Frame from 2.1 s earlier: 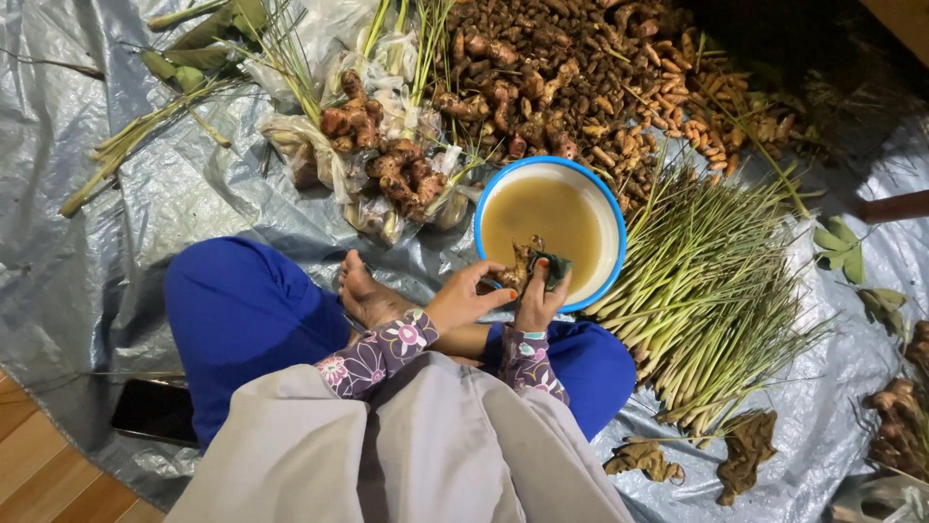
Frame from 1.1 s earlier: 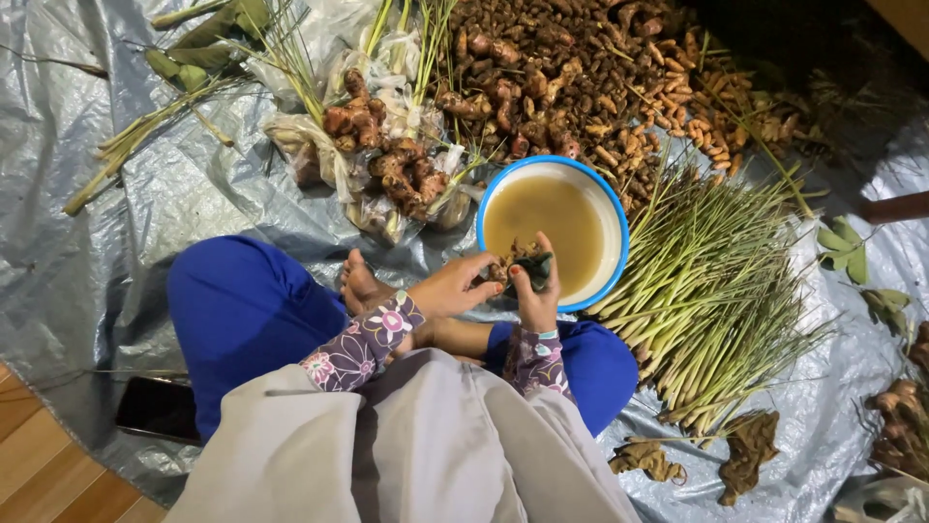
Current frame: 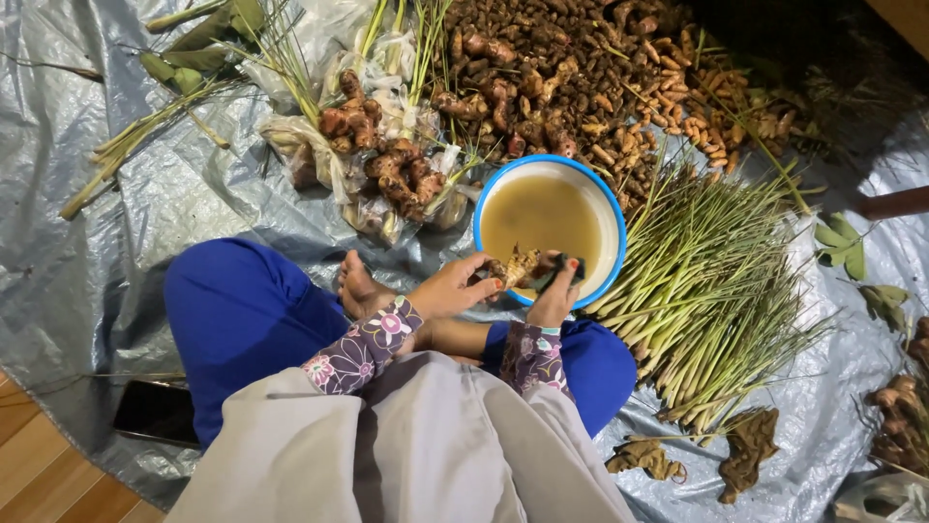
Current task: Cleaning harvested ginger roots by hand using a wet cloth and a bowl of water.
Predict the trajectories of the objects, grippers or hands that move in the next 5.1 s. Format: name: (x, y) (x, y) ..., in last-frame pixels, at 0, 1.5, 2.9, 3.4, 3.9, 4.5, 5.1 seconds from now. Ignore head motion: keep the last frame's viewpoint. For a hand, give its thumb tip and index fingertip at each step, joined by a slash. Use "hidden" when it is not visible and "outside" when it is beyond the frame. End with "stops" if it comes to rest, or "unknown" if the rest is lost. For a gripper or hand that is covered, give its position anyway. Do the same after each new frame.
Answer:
dark green scrubbing cloth: (563, 270) (530, 268) (561, 277) (529, 274) (532, 275) (507, 275) (540, 278)
branched knobby ginger root: (515, 267) (498, 266) (510, 259) (491, 256) (488, 255) (486, 287) (504, 281)
left hand: (497, 285)/(500, 278) (498, 280)/(496, 256) (492, 273)/(492, 251) (480, 248)/(480, 237) (486, 260)/(476, 242) (493, 271)/(498, 269) (508, 304)/(508, 269)
right hand: (577, 255)/(557, 252) (511, 259)/(534, 241) (589, 265)/(572, 262) (530, 259)/(520, 264) (542, 249)/(533, 264) (493, 267)/(503, 247) (551, 248)/(534, 277)

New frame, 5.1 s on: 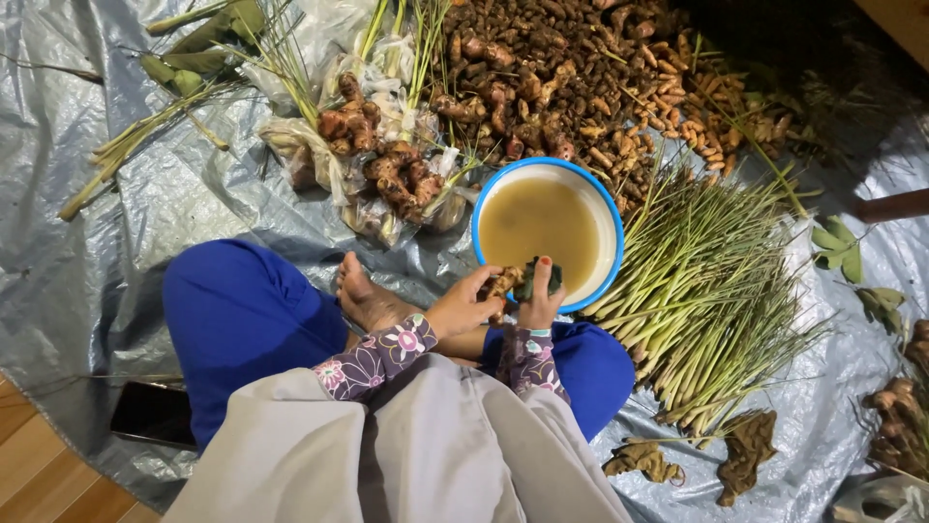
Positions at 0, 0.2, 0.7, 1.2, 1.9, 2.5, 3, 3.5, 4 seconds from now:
dark green scrubbing cloth: (539, 280) (539, 274) (518, 275) (539, 284) (541, 286) (545, 285) (529, 279) (550, 278) (508, 274)
branched knobby ginger root: (502, 283) (504, 282) (488, 276) (507, 284) (506, 289) (500, 260) (499, 276) (505, 272) (480, 268)
left hand: (507, 306)/(506, 272) (497, 301)/(507, 271) (495, 290)/(488, 267) (521, 310)/(509, 266) (499, 285)/(498, 284) (501, 282)/(489, 259) (501, 303)/(495, 277) (504, 299)/(498, 270) (481, 295)/(482, 248)
right hand: (549, 250)/(533, 280) (550, 247)/(540, 264) (502, 263)/(505, 258) (555, 256)/(526, 274) (561, 264)/(529, 276) (579, 270)/(553, 250) (523, 263)/(518, 257) (572, 255)/(543, 262) (493, 282)/(509, 239)

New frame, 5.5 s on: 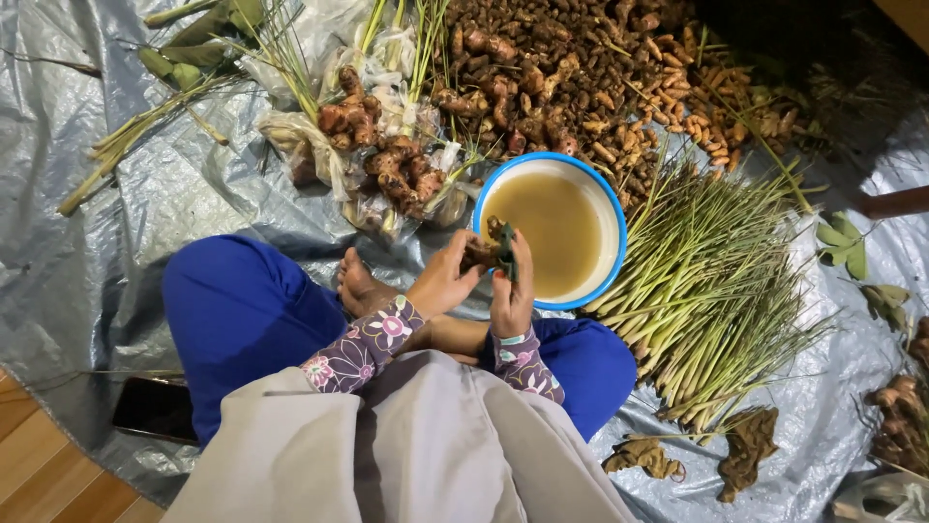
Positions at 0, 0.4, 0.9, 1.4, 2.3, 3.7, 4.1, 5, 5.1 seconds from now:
dark green scrubbing cloth: (504, 248) (482, 261) (520, 248) (488, 259) (487, 254) (508, 268) (512, 254) (524, 261) (531, 250)
left hand: (484, 270)/(484, 242) (472, 263)/(477, 234) (485, 270)/(489, 243) (477, 253)/(477, 227) (474, 254)/(472, 232) (473, 243)/(476, 235) (488, 265)/(489, 250) (495, 272)/(495, 245) (498, 272)/(499, 247)
right hand: (498, 271)/(509, 240) (490, 280)/(482, 257) (512, 266)/(523, 243) (498, 273)/(485, 259) (500, 275)/(484, 259) (520, 281)/(523, 266) (512, 271)/(519, 252) (530, 274)/(529, 259) (531, 266)/(536, 247)

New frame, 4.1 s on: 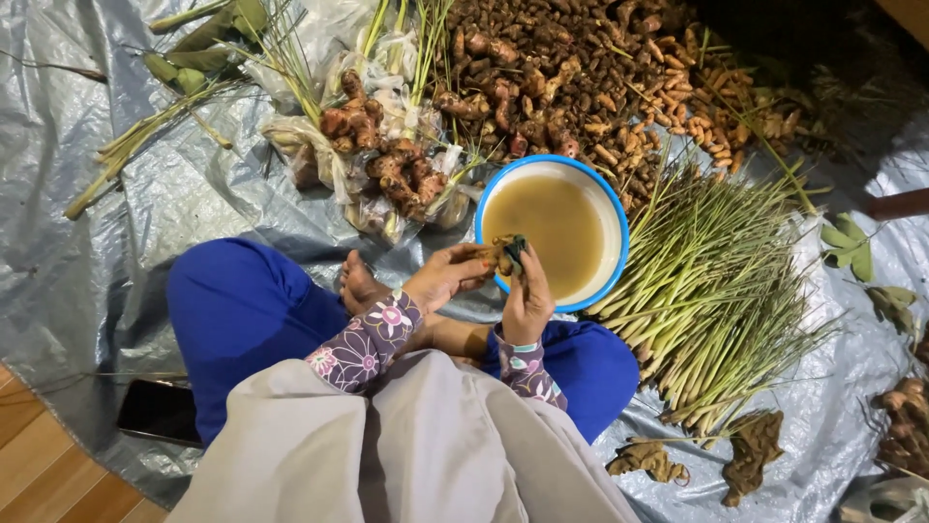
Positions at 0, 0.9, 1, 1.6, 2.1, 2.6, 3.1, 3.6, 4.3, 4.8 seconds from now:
dark green scrubbing cloth: (512, 254) (525, 262) (532, 251) (507, 261) (500, 250) (522, 266) (489, 251) (490, 272) (472, 253) (511, 258)
branched knobby ginger root: (496, 253) (499, 251) (499, 253) (489, 254) (485, 264) (485, 254) (487, 242) (485, 235) (478, 221) (486, 238)
left hand: (489, 265)/(490, 250) (495, 272)/(496, 245) (499, 272)/(500, 247) (490, 270)/(491, 246) (492, 278)/(494, 257) (474, 268)/(481, 248) (476, 265)/(484, 241) (482, 243)/(480, 229) (470, 235)/(467, 221) (469, 243)/(473, 235)
right hand: (513, 271)/(520, 252) (531, 274)/(530, 260) (532, 267)/(537, 247) (520, 273)/(519, 257) (507, 270)/(499, 252) (536, 274)/(534, 261) (496, 276)/(484, 260) (501, 282)/(491, 277) (482, 276)/(470, 261) (515, 272)/(514, 260)

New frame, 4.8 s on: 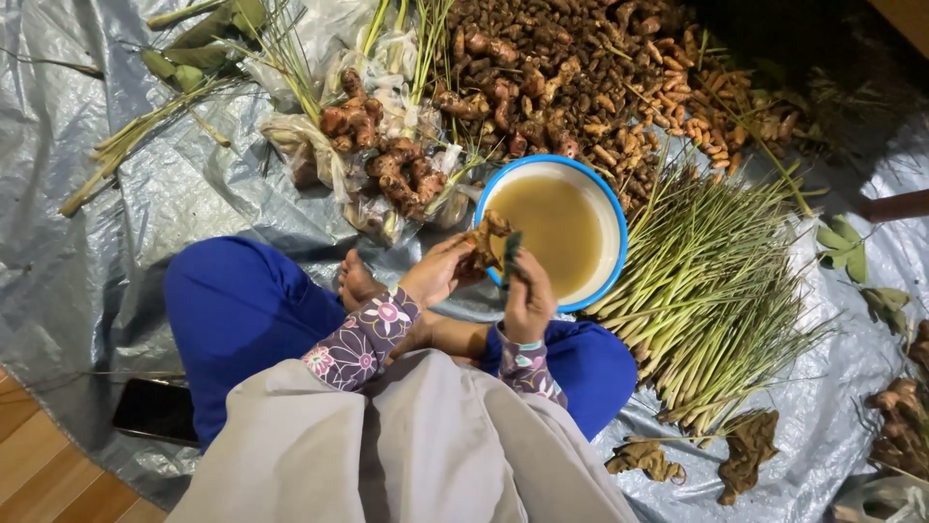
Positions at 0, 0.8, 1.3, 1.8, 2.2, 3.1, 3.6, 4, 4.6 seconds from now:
dark green scrubbing cloth: (511, 257) (497, 283) (496, 255) (485, 287) (486, 282) (519, 268) (520, 268) (521, 269) (552, 269)
branched knobby ginger root: (486, 237) (481, 244) (482, 249) (473, 243) (472, 239) (409, 153) (413, 150) (413, 154) hidden
left hand: (469, 243)/(473, 234) (465, 236)/(478, 242) (476, 244)/(487, 248) (464, 232)/(478, 238) (460, 230)/(464, 230) (412, 155)/(415, 145) (405, 152)/(413, 133) (401, 158)/(414, 146) (417, 175)/(403, 137)
right hand: (515, 271)/(514, 259) (506, 282)/(501, 279) (494, 272)/(493, 259) (499, 283)/(493, 279) (498, 281)/(492, 274) (539, 266)/(536, 259) (538, 268)/(535, 261) (540, 269)/(536, 263) (572, 265)/(571, 267)

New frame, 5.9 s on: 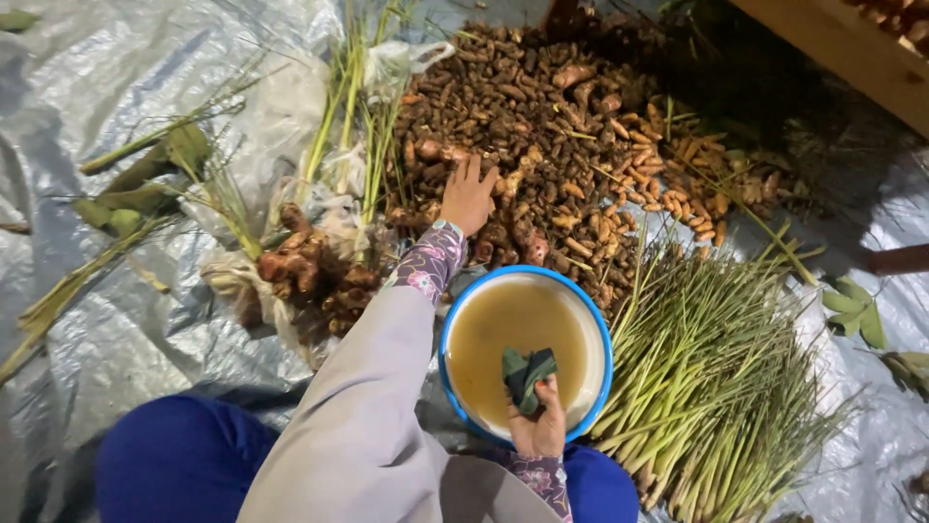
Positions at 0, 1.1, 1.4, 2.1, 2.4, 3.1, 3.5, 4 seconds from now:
dark green scrubbing cloth: (527, 376) (507, 407) (512, 396) (471, 358) (445, 372) (472, 361) (448, 367) (461, 365)
stubby reddish ginger root: hidden (464, 234) (454, 313) (462, 353) (461, 335) (460, 356) (461, 337) (458, 350)
left hand: (484, 198)/(492, 167) (470, 240)/(453, 227) (436, 303)/(451, 292) (455, 334)/(467, 354) (443, 333)/(460, 346) (449, 337)/(458, 350) (440, 334)/(460, 341) (452, 347)/(466, 348)
right hand: (537, 389)/(540, 360) (525, 419)/(528, 400) (533, 409)/(537, 380) (473, 377)/(477, 355) (456, 394)/(444, 374) (483, 371)/(476, 355) (453, 385)/(454, 372) (474, 378)/(470, 365)

